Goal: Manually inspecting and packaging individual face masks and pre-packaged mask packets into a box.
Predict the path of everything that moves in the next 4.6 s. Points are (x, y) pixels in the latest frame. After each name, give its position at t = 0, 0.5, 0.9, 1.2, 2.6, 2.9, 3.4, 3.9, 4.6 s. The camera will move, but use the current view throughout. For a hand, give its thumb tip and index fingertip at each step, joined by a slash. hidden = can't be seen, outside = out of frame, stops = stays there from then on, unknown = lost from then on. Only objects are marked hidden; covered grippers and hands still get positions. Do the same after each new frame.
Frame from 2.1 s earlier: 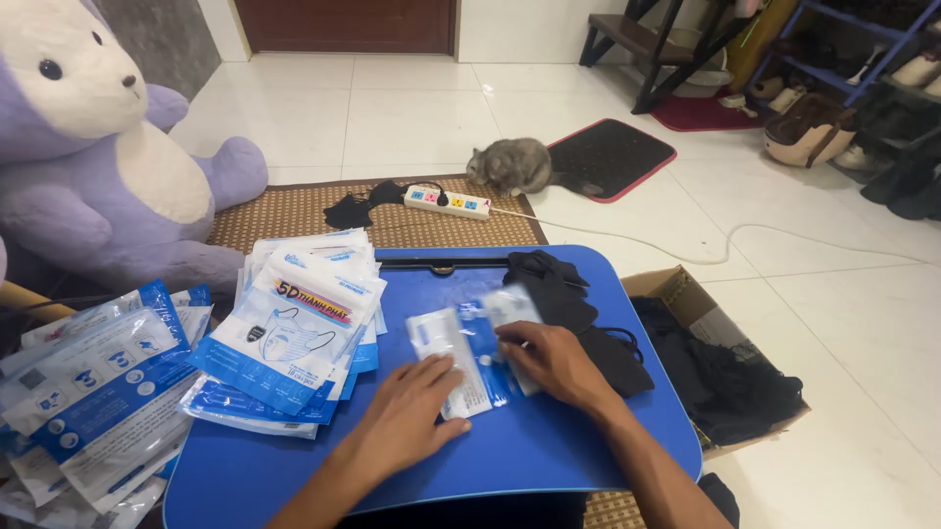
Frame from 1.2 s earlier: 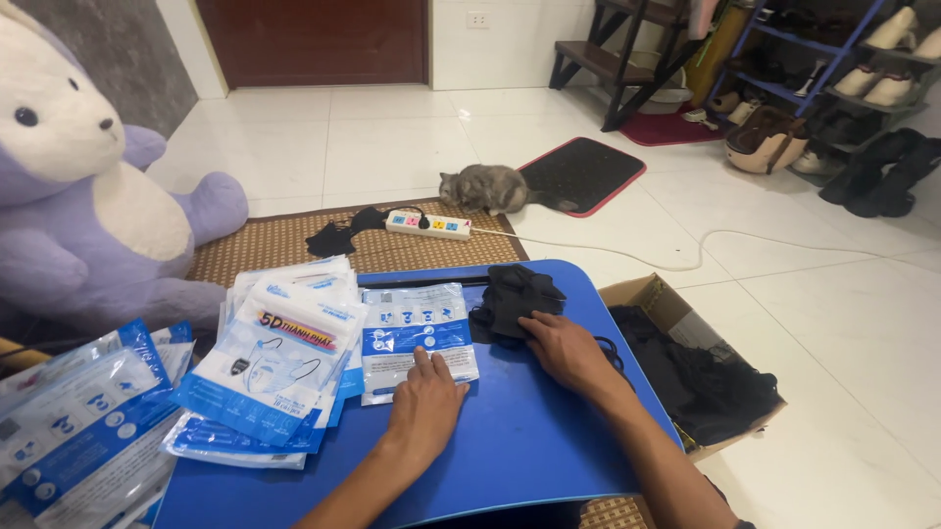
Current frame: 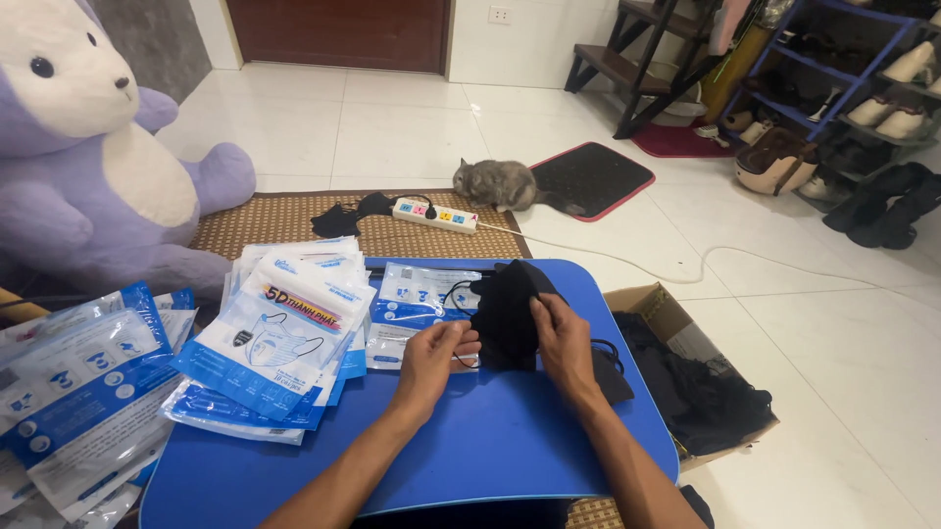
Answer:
stack of black masks: (504, 323) (486, 333) (489, 334) (477, 331) (485, 366) (488, 385) (491, 399) (500, 395) (501, 364)
left hand: (460, 323)/(469, 324) (451, 324)/(436, 298) (486, 366)/(485, 318) (440, 325)/(455, 313) (464, 333)/(468, 332) (436, 300)/(446, 298) (477, 349)/(485, 361) (491, 357)/(495, 366) (472, 326)/(487, 332)
right hand: (534, 304)/(527, 297) (575, 294)/(597, 262) (576, 294)/(569, 273) (568, 292)/(564, 274) (509, 358)/(502, 351) (503, 364)/(498, 359) (499, 373)/(508, 362) (497, 367)/(511, 341) (516, 324)/(508, 310)

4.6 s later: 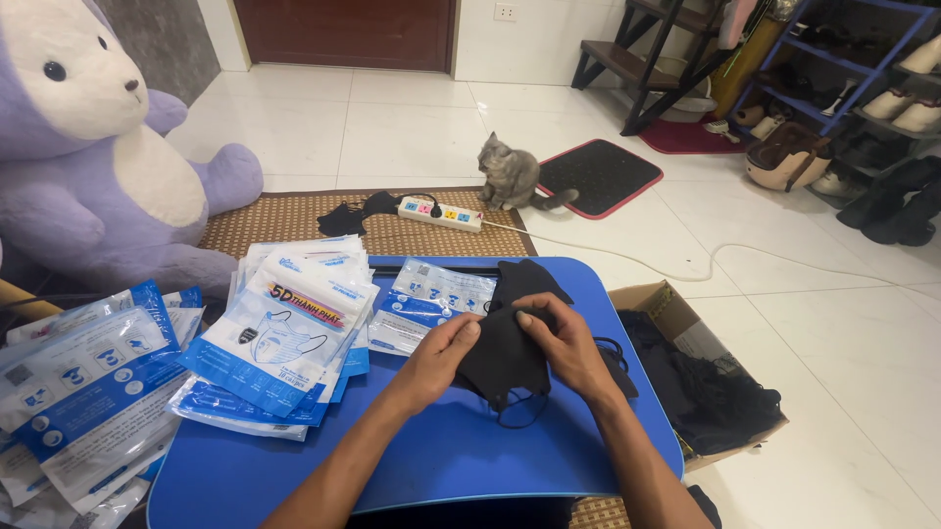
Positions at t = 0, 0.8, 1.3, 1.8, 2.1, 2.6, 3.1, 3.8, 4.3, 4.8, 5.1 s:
stack of black masks: (503, 357) (503, 345) (507, 348) (443, 309) (430, 310) (449, 318) (447, 316) (448, 320) stops
small pile of black masks: (617, 372) (617, 372) (617, 372) (562, 355) (578, 354) (549, 352) stops
left hand: (476, 321)/(491, 328) (474, 319)/(484, 336) (482, 325)/(475, 352) (407, 297)/(418, 297) (400, 304)/(397, 284) (417, 309)/(424, 285) (415, 306)/(424, 285) (418, 309)/(432, 296) stops
right hand: (519, 319)/(512, 306) (516, 312)/(523, 289) (526, 315)/(523, 296) (549, 331)/(552, 304) (583, 384)/(598, 342) (573, 332)/(581, 309) (553, 352)/(570, 324) (556, 356)/(575, 335) (550, 358)/(571, 339) stops

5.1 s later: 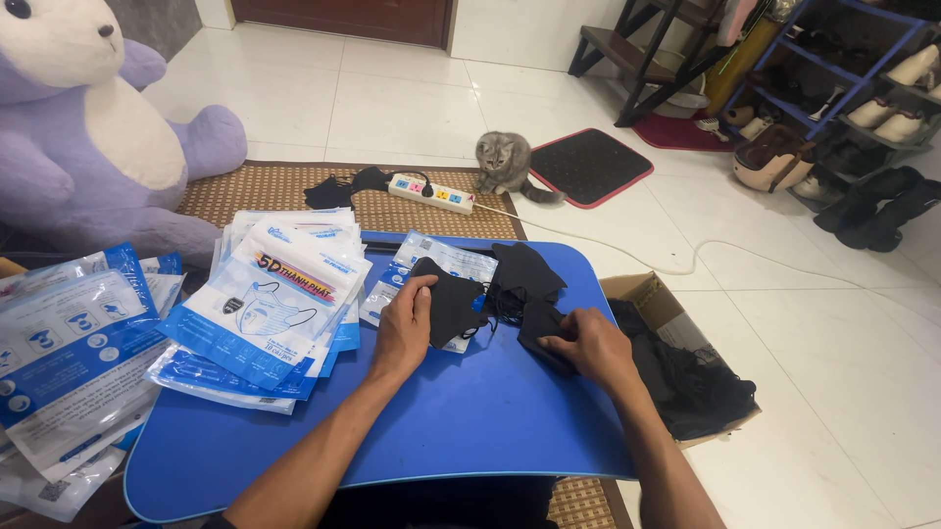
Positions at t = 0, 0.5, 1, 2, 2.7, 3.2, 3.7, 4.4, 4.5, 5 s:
black face mask: hidden (543, 324) (575, 294) (513, 318) (535, 294) (466, 310) (459, 311) hidden hidden hidden
left hand: (422, 290)/(434, 280) (423, 289)/(436, 279) (418, 287)/(414, 259) (433, 290)/(426, 257) (444, 298)/(425, 253) (444, 300)/(459, 307) (439, 290)/(455, 312) (445, 287)/(454, 314) (436, 286)/(445, 306) (417, 285)/(428, 297)
right hand: (545, 345)/(566, 332) (546, 331)/(542, 302) (573, 289)/(578, 269) (515, 306)/(511, 272) (541, 280)/(550, 261) (448, 378)/(448, 310) (450, 369)/(442, 319) (450, 366)/(445, 318) (451, 359)/(450, 313) (518, 350)/(552, 320)

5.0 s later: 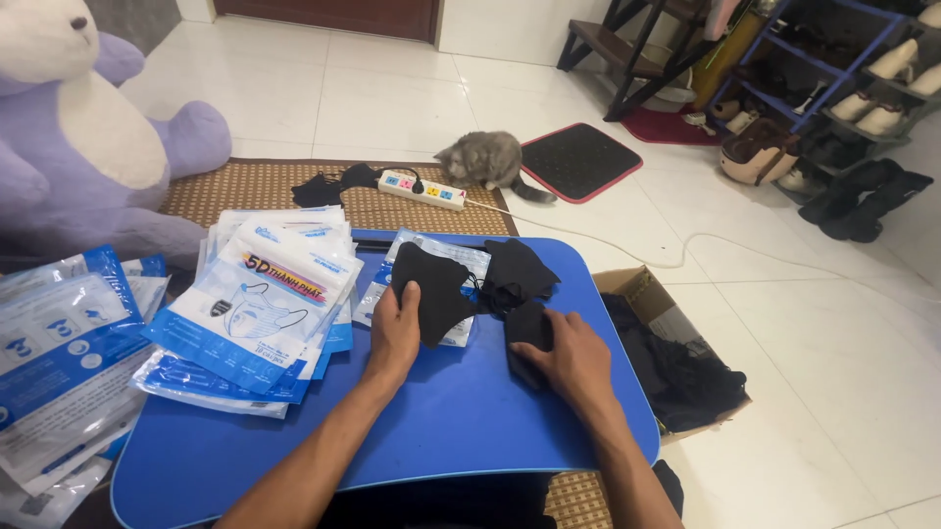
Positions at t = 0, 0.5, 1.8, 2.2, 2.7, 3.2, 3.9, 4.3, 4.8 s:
stack of black masks: (432, 291) (437, 290) (442, 294) (441, 294) (438, 294) (454, 288) (462, 289) (461, 294) (433, 284)
small pile of black masks: (528, 341) (554, 341) (511, 342) stops
black face mask: hidden hidden (539, 302) (532, 278) (556, 255) (449, 313) (461, 313) hidden hidden
left hand: (410, 283)/(421, 295) (411, 283)/(424, 302) (419, 281)/(426, 305) (419, 281)/(426, 304) (417, 281)/(426, 305) (428, 279)/(452, 300) (442, 288)/(463, 309) (430, 275)/(450, 296) (396, 274)/(419, 285)
right hand: (513, 346)/(547, 315) (541, 346)/(576, 324) (554, 312)/(544, 286) (541, 280)/(543, 294) (559, 267)/(565, 253) (455, 320)/(453, 304) (446, 328)/(453, 299) (532, 284)/(502, 279) (459, 331)/(442, 312)

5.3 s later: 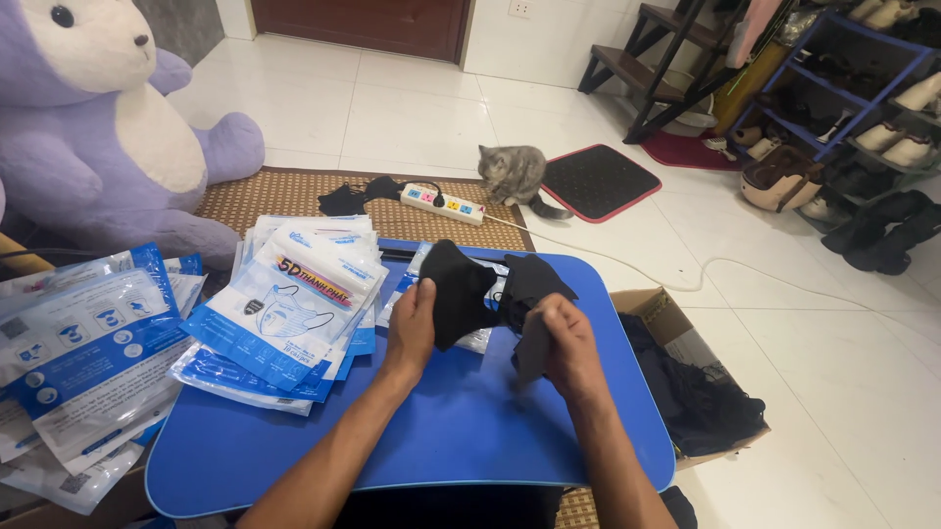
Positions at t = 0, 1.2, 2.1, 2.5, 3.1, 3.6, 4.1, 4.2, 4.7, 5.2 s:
stack of black masks: (457, 291) (484, 345) (479, 356) (464, 326) (462, 327) (467, 331) (465, 331) (465, 329) (470, 327) (474, 345)
black face mask: (534, 347) (494, 339) hidden hidden hidden hidden hidden hidden hidden hidden
left hand: (421, 281)/(441, 302) (475, 296)/(476, 334) (463, 290)/(477, 327) (447, 276)/(454, 307) (452, 277)/(457, 310) (467, 286)/(459, 315) (465, 285)/(459, 314) (467, 288)/(458, 318) (460, 286)/(459, 324) (468, 293)/(466, 328)
right hand: (546, 306)/(537, 322) (495, 319)/(510, 293) (486, 324)/(487, 339) (461, 363)/(480, 289) (478, 374)/(471, 306) (473, 381)/(477, 323) (475, 383)/(475, 325) (479, 376)/(477, 322) (483, 328)/(502, 284) (486, 330)/(492, 293)

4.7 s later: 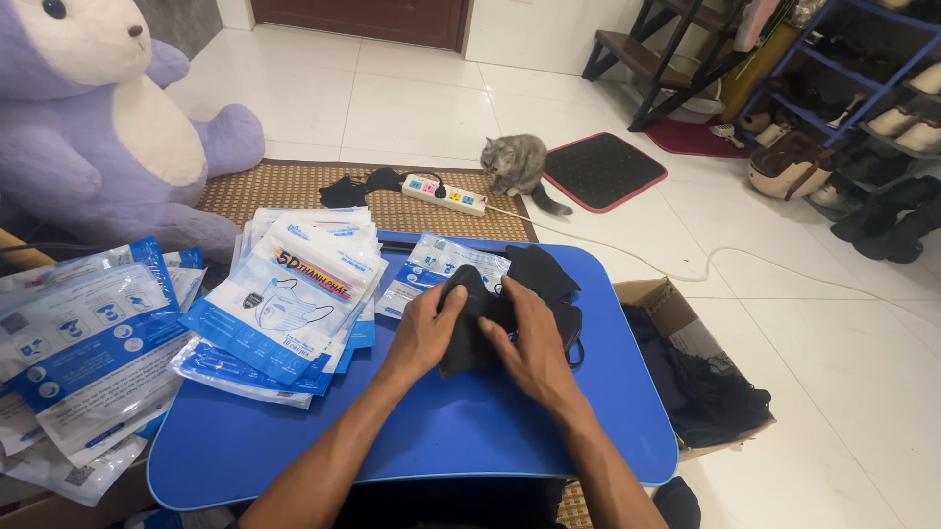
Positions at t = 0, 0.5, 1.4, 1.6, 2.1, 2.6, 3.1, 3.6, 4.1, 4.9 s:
stack of black masks: (470, 322) (475, 339) (448, 301) (452, 312) (455, 318) stops
small pile of black masks: (566, 323) (566, 323) (538, 344) (542, 335) (539, 327) (525, 343) (519, 348) (518, 341) (518, 339) (517, 332)
left hand: (460, 280)/(459, 318) (468, 287)/(467, 322) (431, 282)/(441, 306) (436, 292)/(441, 316) (441, 298)/(445, 324) (444, 298)/(449, 323) (445, 300)/(449, 327) stops
right hand: (484, 323)/(503, 278) (487, 325)/(493, 287) (555, 328)/(553, 308) (559, 364)/(544, 336) (551, 345)/(537, 334) (531, 336)/(530, 339) (511, 353)/(510, 347) (525, 338)/(515, 318) (508, 363)/(508, 338) (518, 352)/(512, 342)

